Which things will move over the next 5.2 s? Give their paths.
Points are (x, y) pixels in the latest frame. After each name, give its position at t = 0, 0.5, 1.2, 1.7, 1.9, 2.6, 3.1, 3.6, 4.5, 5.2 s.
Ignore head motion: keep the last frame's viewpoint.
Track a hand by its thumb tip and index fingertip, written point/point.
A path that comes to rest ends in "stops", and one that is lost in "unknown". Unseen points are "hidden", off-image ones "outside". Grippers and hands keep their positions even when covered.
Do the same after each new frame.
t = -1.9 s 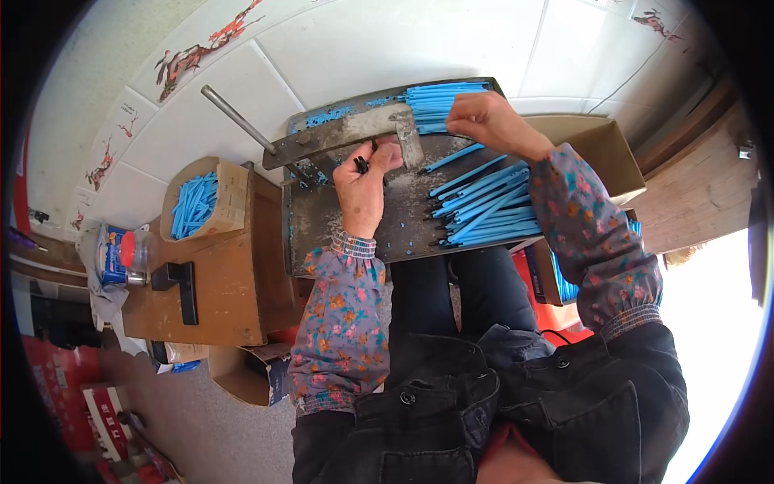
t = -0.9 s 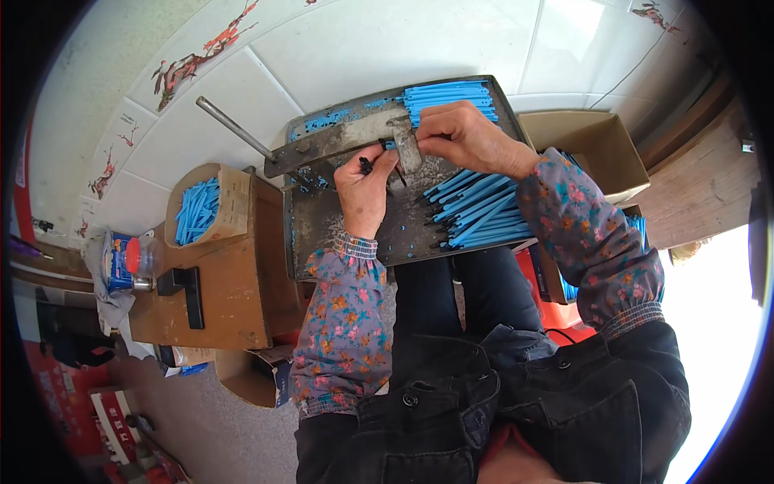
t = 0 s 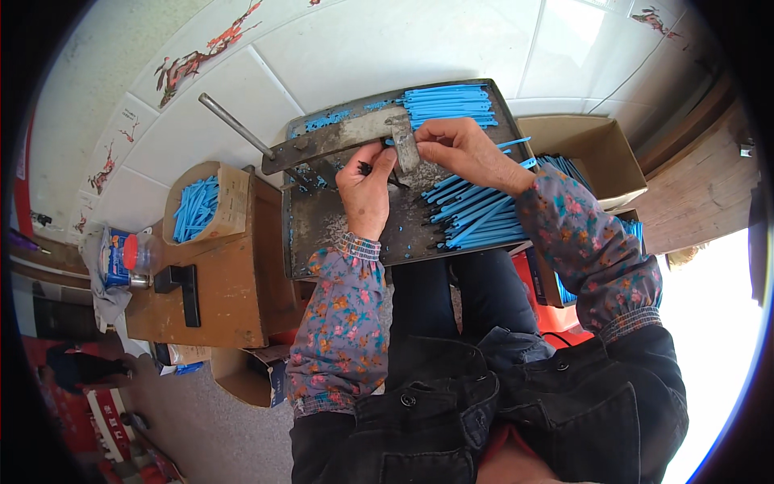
small handful of black pins: (369, 167) (370, 167) (372, 161) (370, 163) (368, 163) (370, 163) (372, 166) hidden hidden (392, 167)
blue plastic stick: (457, 143) (465, 158) hidden hidden hidden hidden hidden hidden hidden hidden
blue plastic stick: hidden hidden hidden hidden (446, 150) (452, 141) (467, 165) hidden hidden hidden
left hand: (388, 149)/(387, 140) (390, 152)/(397, 151) (387, 150)/(390, 145) (386, 149)/(387, 143) (384, 152)/(386, 147) (389, 151)/(392, 144) (386, 152)/(396, 150) (410, 143)/(415, 137) (385, 146)/(395, 153) (388, 151)/(393, 147)
right hand: (425, 152)/(425, 153) (444, 143)/(447, 140) (439, 135)/(437, 130) (455, 138)/(441, 135) (447, 152)/(434, 151) (425, 152)/(425, 157) (460, 163)/(462, 159) (471, 135)/(468, 128) (453, 145)/(466, 146) (425, 153)/(426, 151)

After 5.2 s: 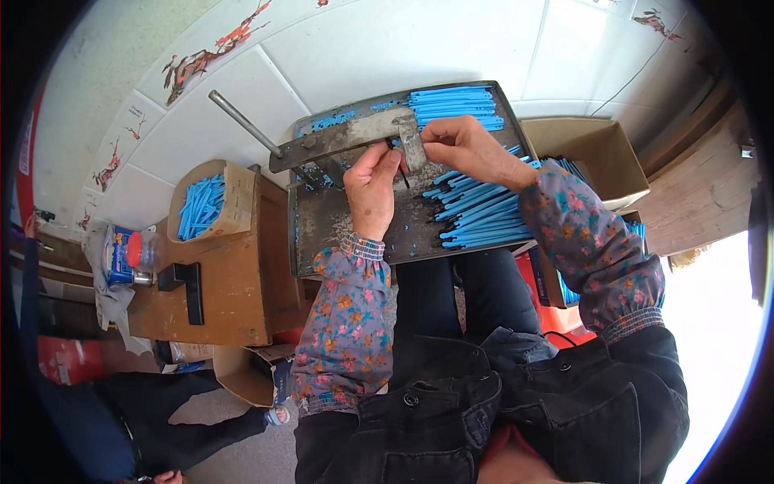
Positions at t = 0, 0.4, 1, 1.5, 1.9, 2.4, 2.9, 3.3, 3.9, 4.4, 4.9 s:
bundle of blue sticks with black tips: (483, 211) (483, 211) (489, 208) (494, 174) (510, 147) (489, 155) (498, 165) (602, 127) hidden hidden hidden
left hand: (396, 151)/(401, 147) (437, 182)/(413, 150) (405, 210)/(385, 178) (473, 139)/(482, 158) (528, 167)/(491, 134) (526, 182)/(465, 118) (523, 171)/(463, 109) (553, 301)/(553, 236) (470, 288)/(466, 272) (476, 300)/(473, 301) (280, 367)/(266, 363)
right hand: (432, 153)/(433, 152) (451, 152)/(452, 149) (487, 230)/(453, 171) (472, 181)/(468, 152) (480, 173)/(508, 106) (468, 189)/(491, 121) (473, 200)/(499, 125) (574, 163)/(584, 125) (492, 165)/(490, 161) (547, 123)/(544, 121) (538, 147)/(538, 138)

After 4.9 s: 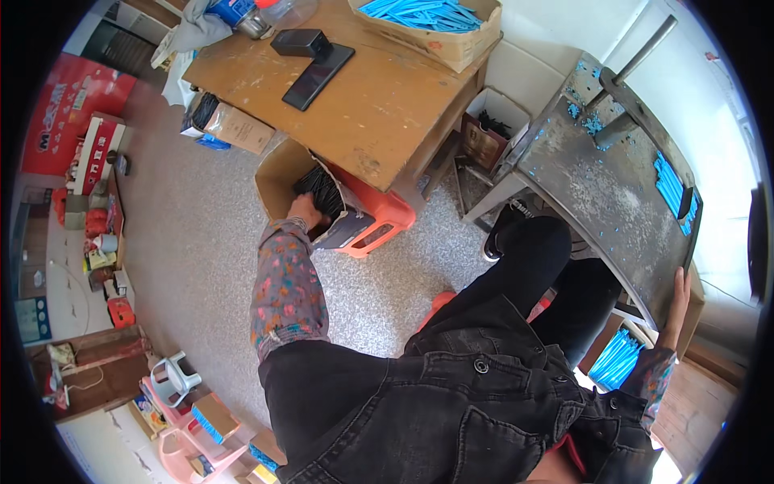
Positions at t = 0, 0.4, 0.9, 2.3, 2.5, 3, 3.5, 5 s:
large bundle of black pins: (317, 191) (316, 191) (308, 193) (347, 77) (539, 100) (606, 189) (600, 193) (584, 170)
left hand: (323, 210)/(311, 195) (339, 212)/(332, 199) (340, 210)/(329, 198) (352, 69)/(353, 54) (544, 106)/(538, 79) (580, 182)/(601, 165) (575, 214)/(603, 160) (578, 86)/(589, 80)
right hand: (680, 263)/(679, 255) (677, 277)/(676, 273) (675, 277)/(672, 273) (665, 266)/(664, 255) (661, 265)/(663, 252) (674, 261)/(690, 252) (613, 141)/(611, 124) (569, 198)/(597, 153)

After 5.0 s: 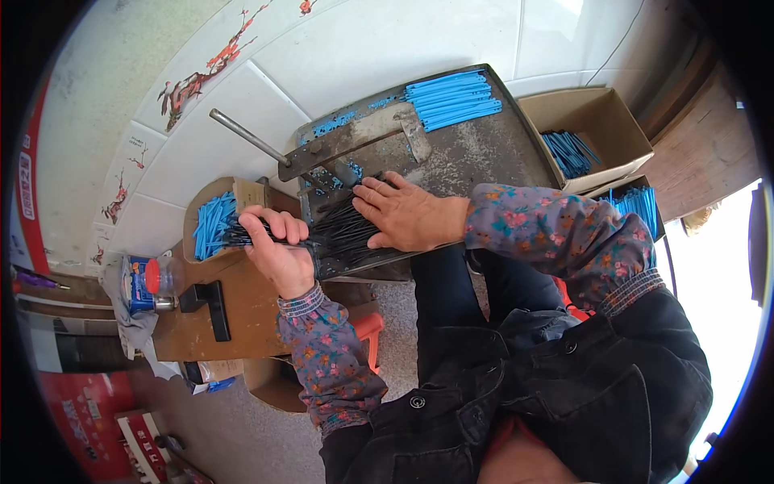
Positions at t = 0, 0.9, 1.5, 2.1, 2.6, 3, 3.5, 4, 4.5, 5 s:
handful of black pins: (256, 232) (373, 172) (381, 163) stops
blue plastic stick: hidden hidden (469, 143) (461, 140) (444, 140) (439, 136) (439, 134) (482, 147) stops
blue plastic stick: hidden hidden hidden hidden hidden hidden hidden hidden (465, 128) (478, 141)
left hand: (262, 222)/(264, 207) (389, 158)/(396, 152) (398, 151)/(403, 149) (401, 143)/(405, 139) stops
right hand: (375, 242)/(357, 193) (465, 142)/(462, 133) (461, 143)/(460, 136) (451, 143)/(449, 138) (434, 138)/(434, 143) (433, 135)/(433, 139) (431, 139)/(434, 144) (457, 133)/(453, 125) (432, 137)/(431, 135) (465, 124)/(470, 122)

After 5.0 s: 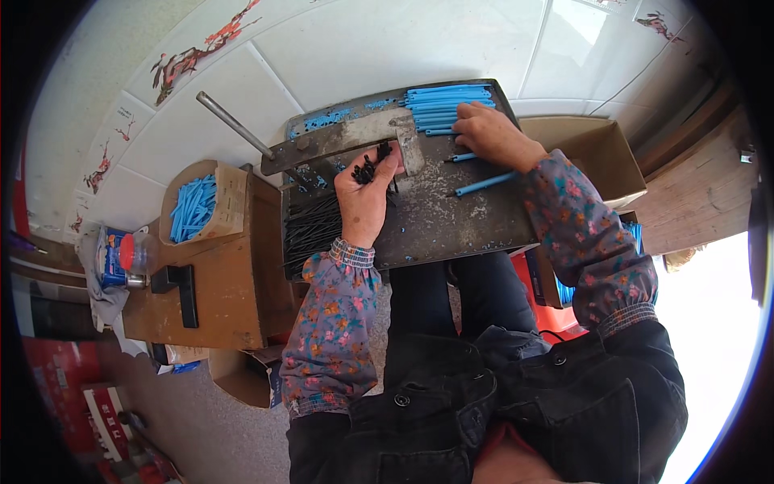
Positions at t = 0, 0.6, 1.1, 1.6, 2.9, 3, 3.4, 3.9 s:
blue plastic stick: hidden hidden hidden hidden (451, 139) (459, 143) (456, 147) (475, 176)
right hand: (459, 138)/(465, 136) (453, 148)/(455, 144) (429, 149)/(429, 143) (457, 154)/(459, 147) (451, 139)/(450, 131) (440, 149)/(440, 140) (435, 150)/(438, 146) (449, 142)/(449, 139)

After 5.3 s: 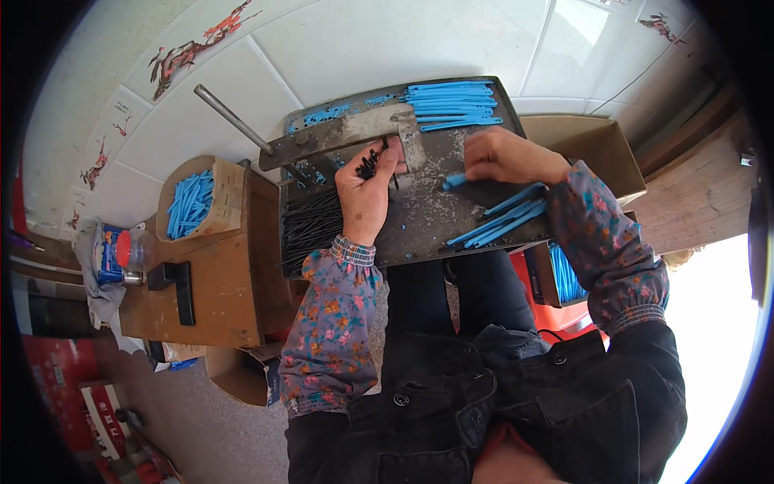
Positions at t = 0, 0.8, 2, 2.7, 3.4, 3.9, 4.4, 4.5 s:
blue plastic stick: hidden hidden hidden (448, 129) (469, 156) (470, 156) hidden hidden
blue plastic stick: hidden hidden hidden hidden (442, 130) (454, 124) (460, 138) (459, 138)
right hand: (468, 162)/(472, 155) (428, 148)/(428, 142) (428, 142)/(427, 138) (448, 143)/(448, 134) (455, 140)/(454, 135) (461, 133)/(460, 126) (423, 147)/(427, 146) (422, 144)/(428, 139)

